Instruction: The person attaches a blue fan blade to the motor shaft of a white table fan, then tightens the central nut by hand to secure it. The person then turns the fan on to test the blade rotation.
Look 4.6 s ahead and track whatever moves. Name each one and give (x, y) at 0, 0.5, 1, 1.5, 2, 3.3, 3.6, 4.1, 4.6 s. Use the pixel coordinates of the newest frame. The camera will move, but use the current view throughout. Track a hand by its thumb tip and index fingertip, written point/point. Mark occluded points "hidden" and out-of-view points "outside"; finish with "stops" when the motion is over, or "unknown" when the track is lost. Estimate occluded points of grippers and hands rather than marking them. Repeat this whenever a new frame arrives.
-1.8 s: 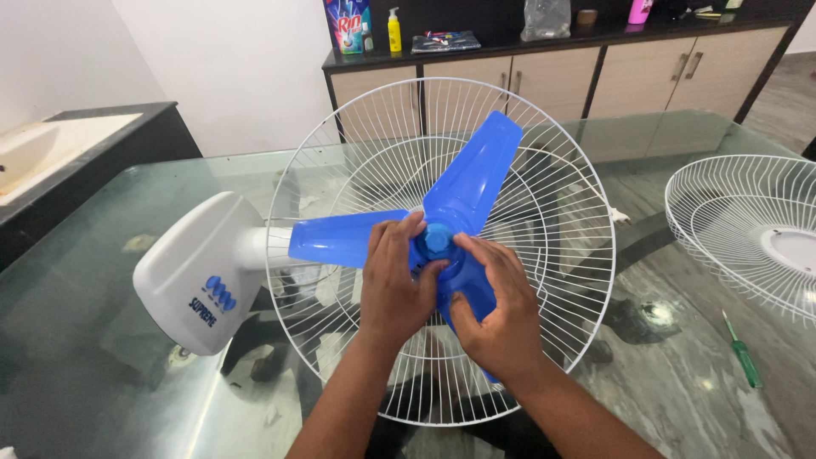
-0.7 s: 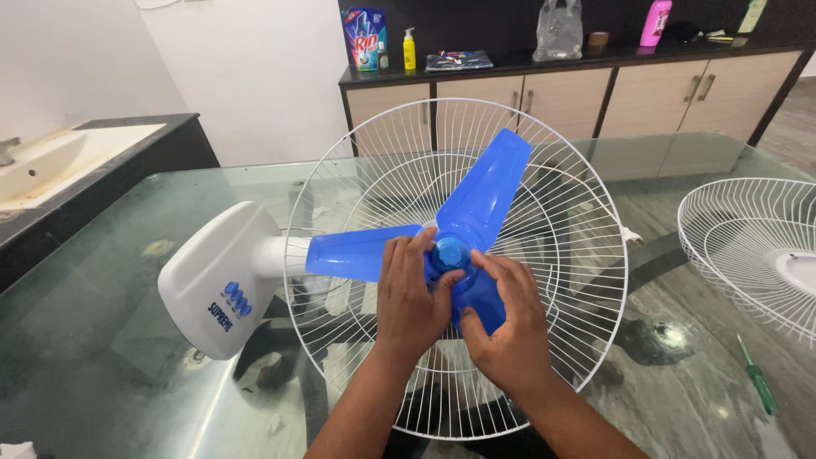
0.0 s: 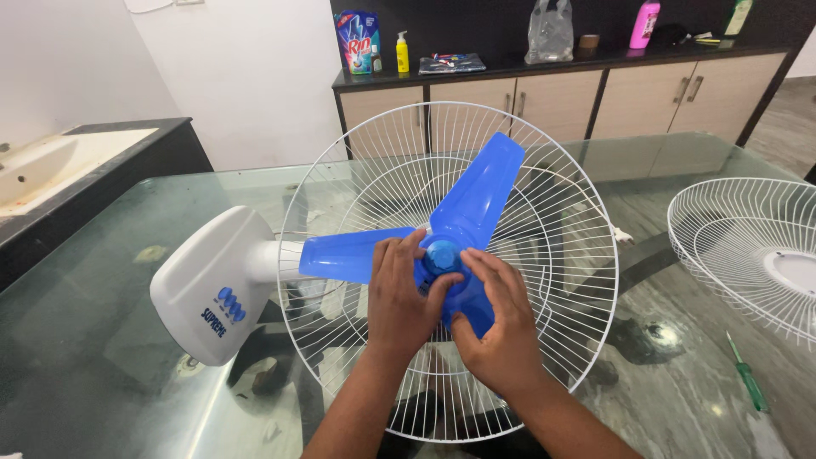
left hand: (458, 275)/(423, 229) (456, 278)/(428, 233) (339, 250)/(314, 222) (422, 265)/(412, 229) (436, 275)/(431, 238) (444, 270)/(424, 248) (445, 268)/(423, 247) (447, 269)/(423, 249) (446, 268)/(418, 242)
right hand: (460, 316)/(467, 254) (471, 302)/(483, 246) (528, 350)/(498, 339) (475, 365)/(470, 335) (471, 364)/(469, 325) (475, 284)/(485, 245) (572, 355)/(564, 402) (527, 295)/(516, 343) (519, 299)/(512, 341)

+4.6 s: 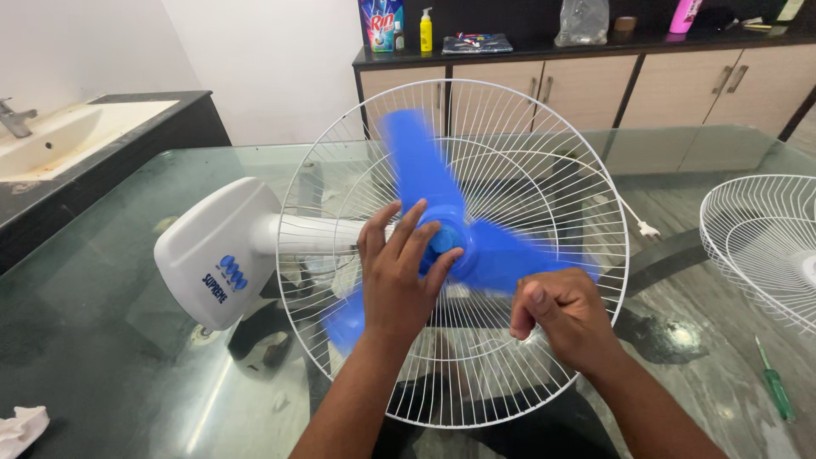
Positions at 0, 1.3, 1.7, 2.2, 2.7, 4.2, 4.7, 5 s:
left hand: (460, 251)/(432, 224) (442, 245)/(396, 199) (452, 257)/(416, 209) (453, 260)/(416, 208) (453, 264)/(421, 227) (451, 263)/(426, 231) (469, 268)/(444, 228) (457, 268)/(452, 226)
right hand: (534, 286)/(523, 329) (524, 417)/(452, 388) (579, 306)/(508, 308) (565, 309)/(503, 307) (558, 309)/(503, 305) (537, 316)/(493, 313) (488, 307)/(477, 301) (487, 293)/(488, 280)

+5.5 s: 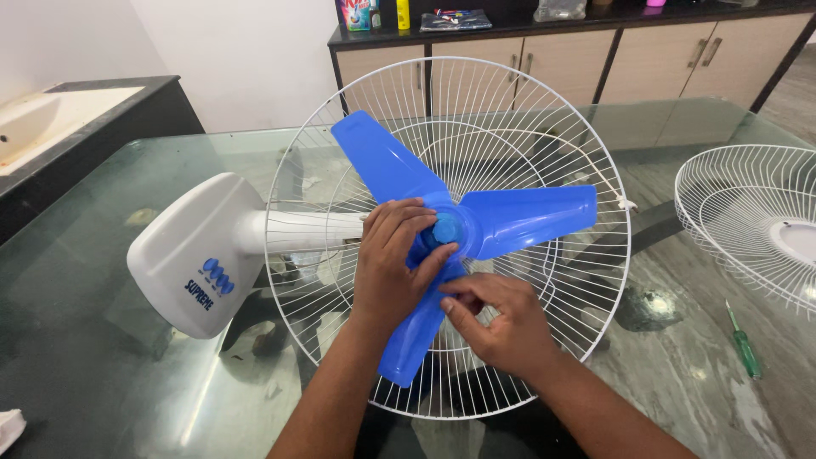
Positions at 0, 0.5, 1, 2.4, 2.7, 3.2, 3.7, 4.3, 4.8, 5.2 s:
left hand: (454, 249)/(434, 221) (457, 247)/(426, 215) (436, 243)/(442, 208) (448, 244)/(420, 204) (426, 238)/(433, 201) (436, 242)/(417, 205) (443, 251)/(428, 199) (436, 253)/(433, 201) (456, 251)/(429, 199) (456, 249)/(437, 201)
right hand: (447, 305)/(444, 292) (433, 321)/(431, 312) (433, 320)/(435, 315) (431, 319)/(431, 314) (432, 322)/(432, 317) (429, 323)/(428, 319) (427, 325)/(432, 323) (428, 323)/(436, 322) (428, 325)/(427, 318) (429, 325)/(428, 318)

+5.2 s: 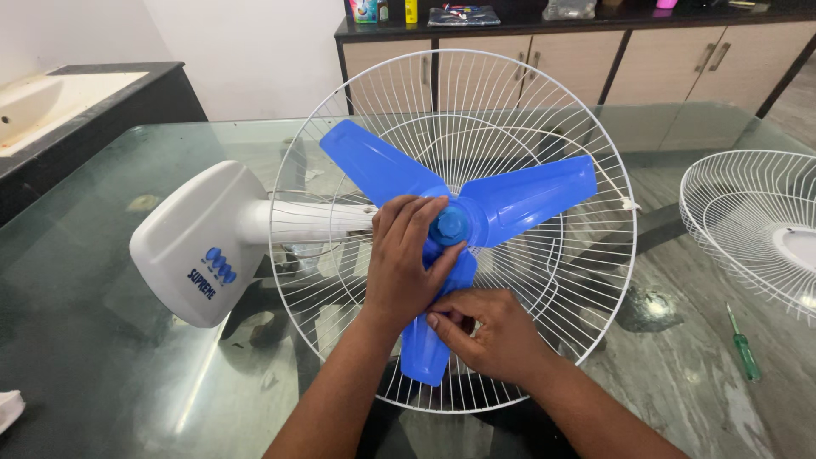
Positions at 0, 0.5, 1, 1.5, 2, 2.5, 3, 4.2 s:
left hand: (462, 247)/(445, 198) (445, 249)/(436, 200) (445, 247)/(445, 192) (422, 233)/(418, 198) (431, 241)/(438, 204) (424, 240)/(423, 207) (438, 250)/(436, 197) (439, 246)/(437, 195)
right hand: (434, 322)/(433, 316) (433, 322)/(434, 317) (432, 324)/(435, 319) (434, 324)/(433, 319) (430, 324)/(430, 320) (429, 323)/(429, 319) (433, 315)/(434, 310) (466, 277)/(468, 255)

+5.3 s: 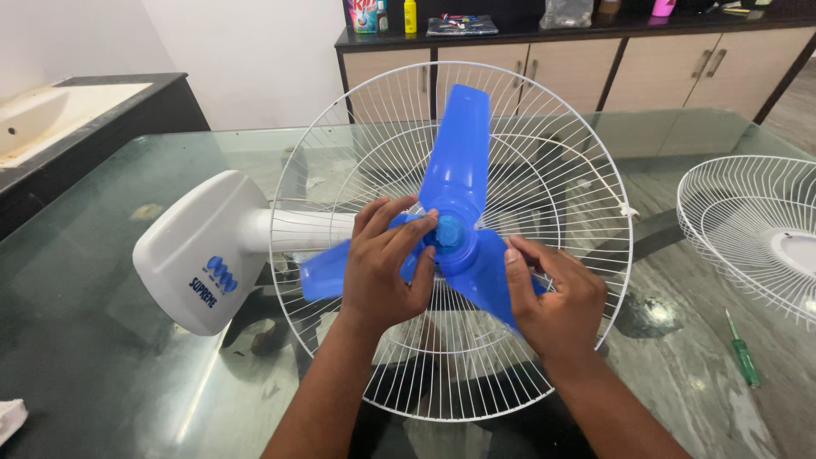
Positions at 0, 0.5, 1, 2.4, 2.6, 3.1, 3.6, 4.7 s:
left hand: (427, 248)/(435, 217) (436, 246)/(436, 221) (445, 249)/(439, 221) stops
right hand: (509, 251)/(511, 238) (493, 268)/(500, 246) (509, 263)/(502, 252) (494, 297)/(483, 270) (499, 292)/(481, 269) (507, 270)/(503, 245) (466, 280)/(506, 217) (484, 304)/(471, 292)

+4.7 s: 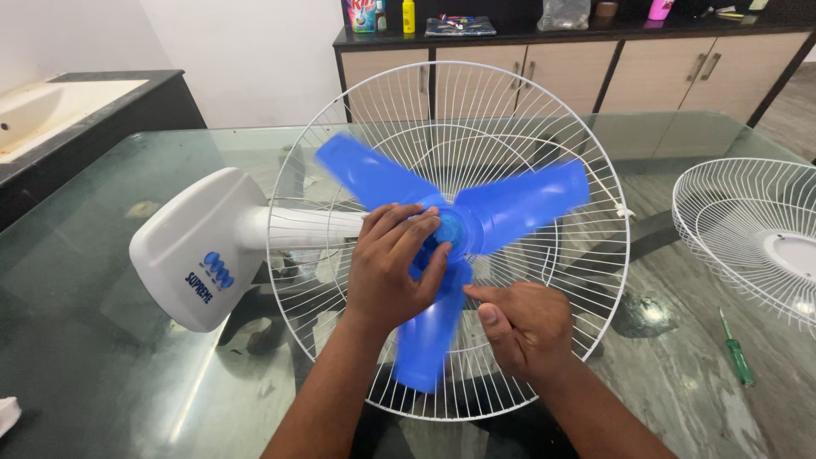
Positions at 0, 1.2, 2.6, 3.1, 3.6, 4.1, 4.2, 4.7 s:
left hand: (446, 246)/(438, 219) (448, 257)/(437, 203) (460, 251)/(438, 206) stops
right hand: (482, 303)/(470, 290) (503, 262)/(494, 250) (506, 258)/(508, 233) (496, 261)/(507, 231) (466, 282)/(519, 209) (459, 299)/(511, 237) (462, 290)/(504, 251) (547, 263)/(516, 231)

